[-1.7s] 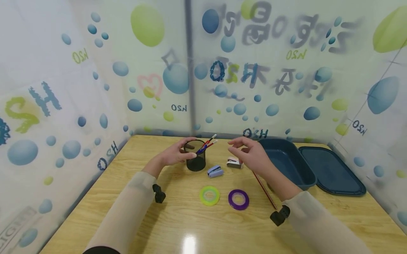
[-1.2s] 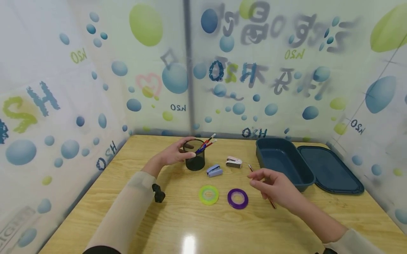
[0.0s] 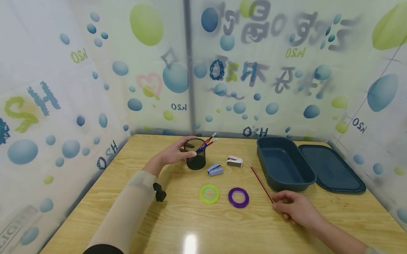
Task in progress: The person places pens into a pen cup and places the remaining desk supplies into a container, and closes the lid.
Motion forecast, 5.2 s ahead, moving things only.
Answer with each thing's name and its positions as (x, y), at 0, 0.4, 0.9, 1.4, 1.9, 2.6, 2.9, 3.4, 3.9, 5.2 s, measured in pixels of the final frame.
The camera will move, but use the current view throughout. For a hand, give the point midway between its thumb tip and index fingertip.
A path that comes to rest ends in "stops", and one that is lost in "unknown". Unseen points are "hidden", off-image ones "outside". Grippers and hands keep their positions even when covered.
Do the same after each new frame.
red pencil with eraser: (263, 186) (262, 187) (265, 191) (265, 191) (265, 194) (262, 197) (262, 197) (262, 198) (259, 200) (262, 201)
right hand: (268, 202) (271, 203) (275, 208) (271, 204) (274, 208) (272, 209) (266, 203) (255, 197) stops

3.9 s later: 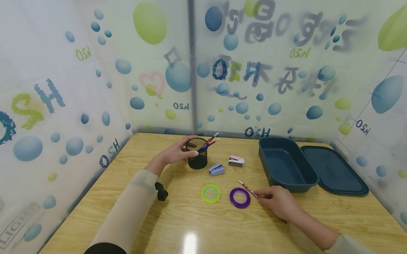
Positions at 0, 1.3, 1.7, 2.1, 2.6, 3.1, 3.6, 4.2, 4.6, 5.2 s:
red pencil with eraser: (260, 200) (263, 201) (258, 193) (251, 185) (241, 171) (235, 154) (227, 131) (217, 130) (216, 132) (206, 144)
right hand: (253, 197) (253, 197) (250, 188) (244, 180) (237, 170) (231, 155) (224, 131) (215, 126) (214, 129) (217, 131)

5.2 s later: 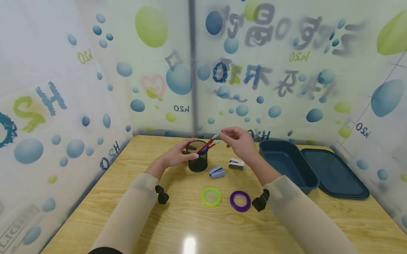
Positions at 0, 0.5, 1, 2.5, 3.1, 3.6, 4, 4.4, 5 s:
left hand: (195, 147) (195, 147) (192, 142) (223, 184) (208, 191) (205, 193) (205, 195) (207, 196) (209, 196)
right hand: (218, 134) (224, 139) (231, 145) (302, 168) (309, 174) (306, 175) stops

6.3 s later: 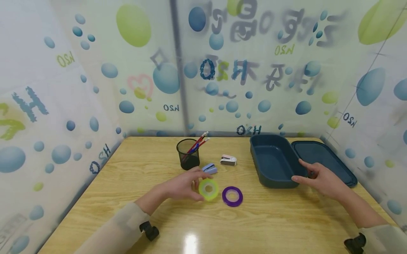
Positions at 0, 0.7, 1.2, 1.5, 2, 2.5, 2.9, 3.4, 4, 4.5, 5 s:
green tape roll: (209, 188) (242, 170) (261, 159) (268, 159) (277, 160) (273, 171) stops
left hand: (205, 189) (238, 171) (257, 160) (264, 159) (274, 160) (274, 162) (272, 160) (256, 164) (236, 184) (230, 195) (231, 198)

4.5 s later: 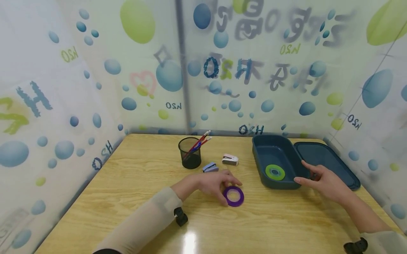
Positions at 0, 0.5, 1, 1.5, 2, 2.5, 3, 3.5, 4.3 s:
purple tape roll: (233, 196) (234, 196) (235, 196) (236, 191) (242, 181) (251, 168) (263, 159) (268, 156) (278, 162)
left hand: (232, 195) (232, 197) (233, 197) (234, 192) (239, 181) (248, 170) (260, 159) (266, 157) (275, 163)

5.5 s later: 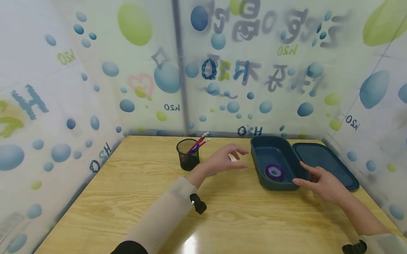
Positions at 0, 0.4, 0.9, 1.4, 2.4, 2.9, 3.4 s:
small light blue stapler: (209, 169) (209, 169) (209, 169) (209, 171) (213, 175) (214, 175) (218, 173)
left hand: (244, 159) (222, 166) (209, 171) (208, 171) (213, 176) (213, 175) (217, 173)

